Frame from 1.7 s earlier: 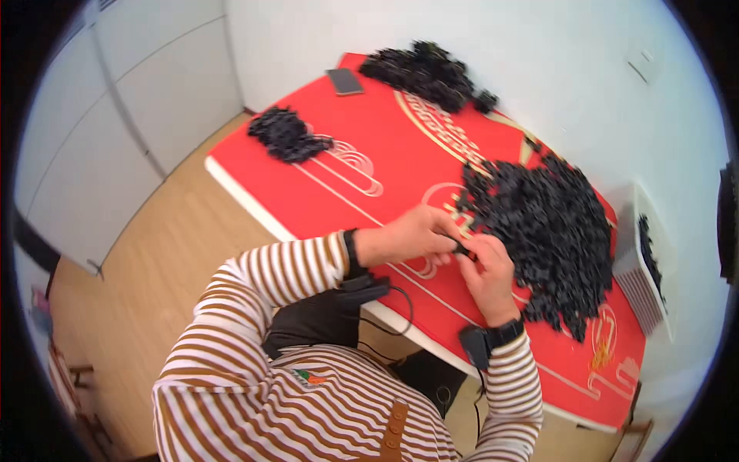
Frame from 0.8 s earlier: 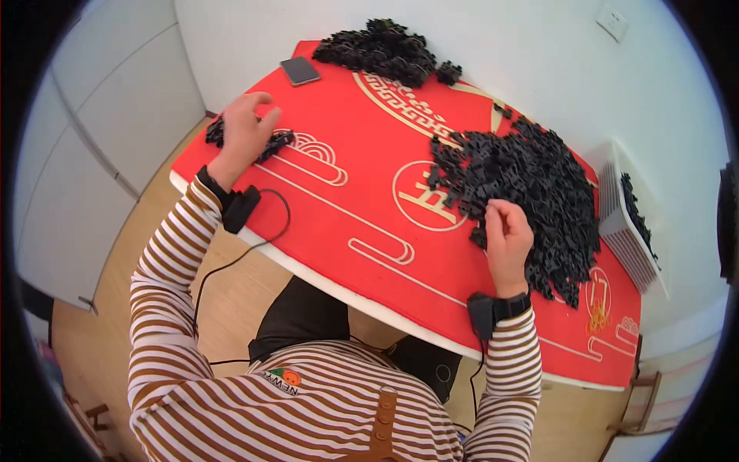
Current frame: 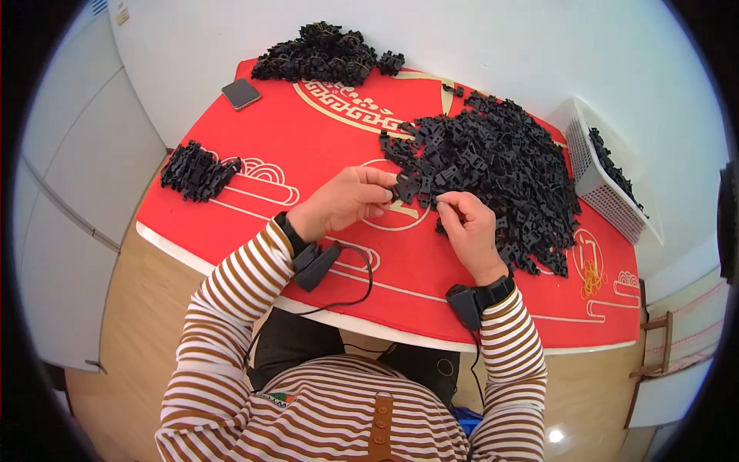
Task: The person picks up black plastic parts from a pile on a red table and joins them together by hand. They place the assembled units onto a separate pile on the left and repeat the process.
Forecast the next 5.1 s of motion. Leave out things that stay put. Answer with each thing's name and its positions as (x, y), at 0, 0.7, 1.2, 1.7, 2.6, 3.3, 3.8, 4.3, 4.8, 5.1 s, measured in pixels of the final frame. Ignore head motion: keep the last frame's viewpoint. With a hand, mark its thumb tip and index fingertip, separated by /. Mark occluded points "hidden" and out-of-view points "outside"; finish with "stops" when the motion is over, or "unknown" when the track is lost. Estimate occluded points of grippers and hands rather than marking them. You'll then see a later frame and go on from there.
black plastic part: (395, 192) (382, 177) (393, 196) (406, 212) (399, 201) (400, 216) (399, 218) (400, 226) (398, 226) (394, 219)
black plastic part: hidden hidden (434, 190) (421, 213) (450, 196) (427, 220) (421, 221) (431, 228) stops
left hand: (389, 196)/(396, 188) (377, 182)/(389, 175) (391, 203)/(406, 196) (395, 209)/(410, 208) (396, 204)/(401, 201) (398, 222)/(411, 214) (398, 226)/(412, 215) (401, 236)/(411, 229) (404, 233)/(410, 233) (400, 228)/(405, 225)
right hand: (444, 206)/(442, 200) (401, 198)/(406, 187) (448, 188)/(441, 182) (436, 212)/(428, 205) (455, 197)/(447, 176) (427, 224)/(423, 216) (430, 229)/(430, 223) (431, 230)/(434, 224) (420, 235)/(420, 225) (416, 236)/(419, 225)

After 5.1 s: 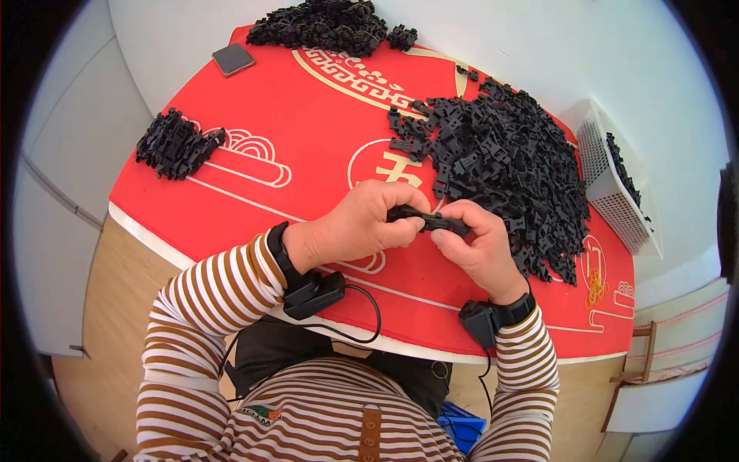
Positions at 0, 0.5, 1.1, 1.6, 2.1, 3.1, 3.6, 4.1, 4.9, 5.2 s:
black plastic part: (411, 215) (409, 219) (359, 165) (151, 124) hidden hidden hidden hidden hidden hidden
black plastic part: (449, 225) (445, 227) (395, 158) hidden hidden hidden hidden hidden hidden hidden
black plastic part: hidden hidden hidden hidden hidden (437, 187) (437, 199) (432, 176) (438, 210) (437, 213)
black plastic part: hidden hidden hidden hidden hidden hidden (465, 196) (498, 195) (467, 215) (472, 215)
left hand: (418, 226)/(424, 223) (413, 229)/(423, 222) (353, 171)/(355, 160) (151, 128)/(147, 128) (392, 200)/(397, 160) (432, 200)/(434, 193) (440, 216)/(445, 203) (435, 190)/(437, 181) (429, 214)/(445, 211) (432, 220)/(450, 212)
right hand: (435, 237)/(439, 224) (432, 234)/(435, 225) (448, 215)/(451, 186) (454, 211)/(451, 195) (492, 199)/(512, 168) (499, 189)/(498, 179) (461, 197)/(461, 177) (505, 188)/(506, 171) (465, 227)/(461, 213) (468, 220)/(465, 206)

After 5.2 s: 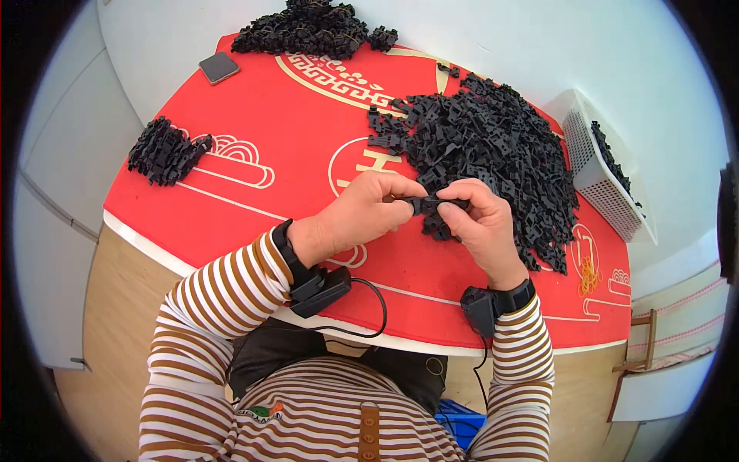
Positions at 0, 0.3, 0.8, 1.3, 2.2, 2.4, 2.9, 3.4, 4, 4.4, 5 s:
black plastic part: (413, 204) (415, 202) (412, 207) (405, 214) (410, 212) (412, 209) (406, 209) (400, 211) (397, 208) (411, 205) (404, 205)
black plastic part: (448, 204) (454, 208) (453, 216) (447, 219) (445, 218) (450, 217) (442, 215) (439, 218) (434, 217) (432, 206) (432, 214)
left hand: (408, 212)/(427, 203) (418, 219)/(431, 203) (410, 221)/(421, 209) (409, 230)/(416, 221) (410, 225)/(418, 216) (410, 223)/(419, 213) (406, 220)/(417, 208) (410, 225)/(419, 217) (411, 219)/(417, 215) (402, 198)/(410, 197) (403, 205)/(407, 201)
right hand: (444, 210)/(440, 196) (446, 213)/(451, 194) (444, 221)/(456, 208) (434, 224)/(444, 212) (431, 223)/(440, 211) (439, 220)/(449, 209) (438, 220)/(444, 200) (428, 224)/(426, 206) (423, 222)/(423, 210) (437, 207)/(432, 200) (431, 222)/(425, 202)

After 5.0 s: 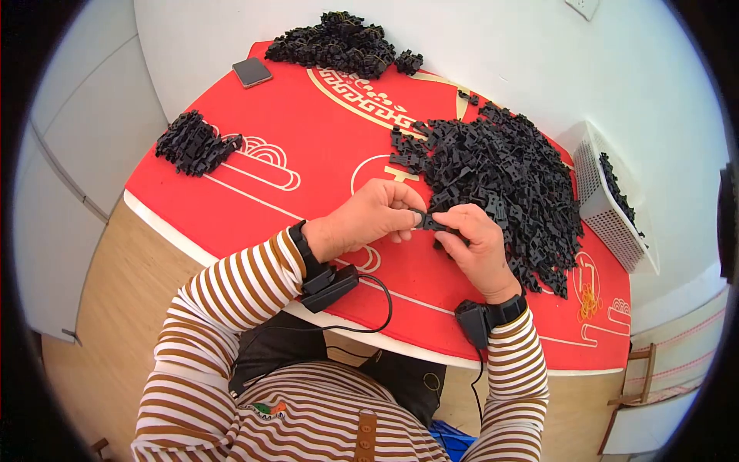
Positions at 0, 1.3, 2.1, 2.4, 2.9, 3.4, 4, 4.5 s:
black plastic part: hidden hidden (419, 206) (419, 220) (420, 217) (424, 222) (409, 215) (414, 222)
black plastic part: hidden hidden (475, 221) (464, 229) (446, 233) (462, 213) (438, 226) (449, 233)
left hand: (419, 218)/(423, 215) (394, 215)/(397, 198) (415, 219)/(412, 208) (418, 230)/(432, 207) (424, 231)/(430, 227) (418, 214)/(424, 209) (418, 219)/(425, 210) (420, 230)/(430, 223)
right hand: (443, 235)/(440, 216) (480, 227)/(479, 219) (486, 203)/(474, 201) (474, 212)/(464, 198) (464, 219)/(455, 211) (471, 216)/(472, 209) (442, 242)/(446, 235) (445, 239)/(452, 224)

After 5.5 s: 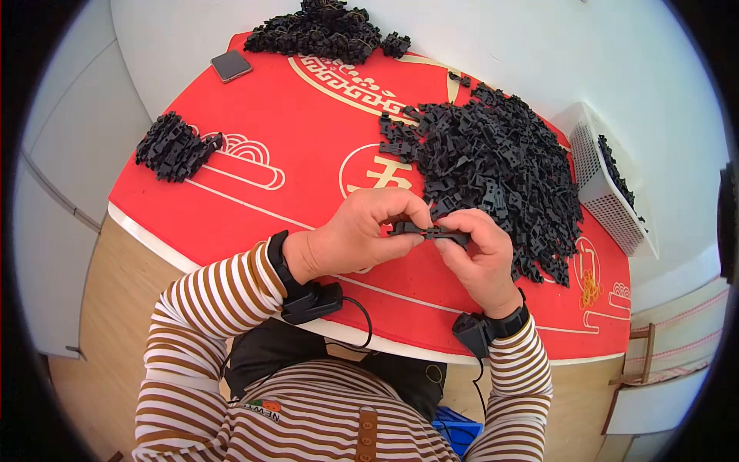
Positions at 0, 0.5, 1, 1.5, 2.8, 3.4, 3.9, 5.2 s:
black plastic part: (450, 236) (448, 238) (450, 225) (439, 225) hidden hidden hidden hidden
left hand: (415, 240)/(420, 230) (415, 242)/(423, 227) (417, 223)/(427, 213) (415, 222)/(416, 218) (191, 149)/(185, 142) (205, 164)/(214, 149) (371, 187)/(378, 164) (367, 158)/(385, 146)
right hand: (440, 242)/(444, 225) (438, 243)/(441, 234) (442, 231)/(442, 216) (442, 230)/(442, 223) (444, 232)/(441, 219) (477, 214)/(475, 206) (484, 214)/(481, 207) (443, 208)/(441, 199)

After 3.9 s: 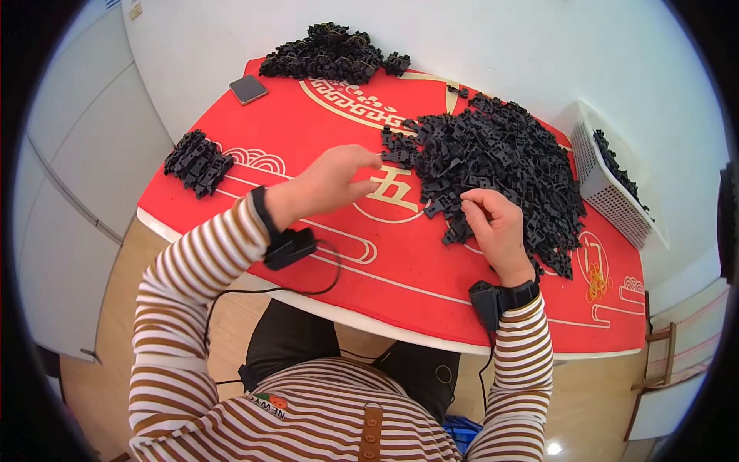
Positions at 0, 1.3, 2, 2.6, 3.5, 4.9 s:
black plastic part: hidden (377, 150) (371, 164) (387, 196) (396, 199) (386, 203)
black plastic part: hidden hidden (428, 175) (419, 197) (418, 206) (419, 208)
left hand: (370, 187)/(375, 167) (363, 160)/(379, 150) (372, 170)/(379, 166) (385, 193)/(389, 186) (383, 200)/(393, 189) (391, 214)/(397, 196)
right hand: (470, 204)/(467, 198) (434, 202)/(431, 194) (424, 180)/(426, 179) (425, 193)/(418, 180) (426, 206)/(422, 198) (418, 218)/(421, 207)

